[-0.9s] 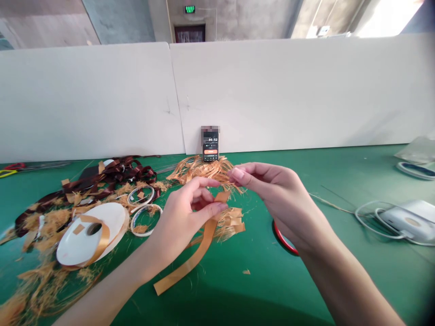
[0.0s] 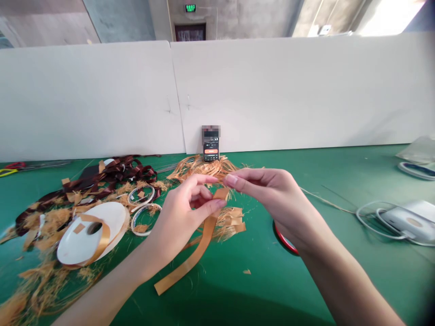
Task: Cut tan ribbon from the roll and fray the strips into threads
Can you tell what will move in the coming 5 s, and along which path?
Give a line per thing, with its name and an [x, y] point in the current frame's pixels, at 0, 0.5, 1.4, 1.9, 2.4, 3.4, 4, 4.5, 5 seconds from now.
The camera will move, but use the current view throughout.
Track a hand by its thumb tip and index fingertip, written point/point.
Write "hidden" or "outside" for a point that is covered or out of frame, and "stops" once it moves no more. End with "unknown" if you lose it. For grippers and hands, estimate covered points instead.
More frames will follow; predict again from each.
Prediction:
tan ribbon strip: [202, 248] [200, 249] [202, 248] [202, 248] [200, 248] [199, 247] [194, 246] [188, 246] [179, 245]
left hand: [226, 199]/[218, 184] [225, 199]/[218, 185] [226, 199]/[219, 185] [226, 197]/[219, 183] [226, 197]/[219, 182] [224, 195]/[217, 180] [224, 198]/[217, 182] [223, 200]/[218, 185] [217, 194]/[221, 194]
right hand: [227, 176]/[222, 182] [246, 158]/[239, 169] [238, 166]/[235, 176] [221, 184]/[219, 184] [223, 183]/[220, 187] [222, 182]/[220, 181] [233, 170]/[229, 178] [243, 160]/[237, 169] [247, 155]/[242, 168]

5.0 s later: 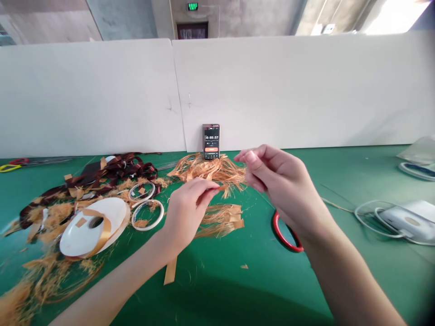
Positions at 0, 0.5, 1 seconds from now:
left hand: [215, 190]/[220, 189] [202, 197]/[215, 188] [207, 202]/[215, 198]
right hand: [245, 150]/[240, 163] [232, 198]/[236, 217] [251, 146]/[227, 156]

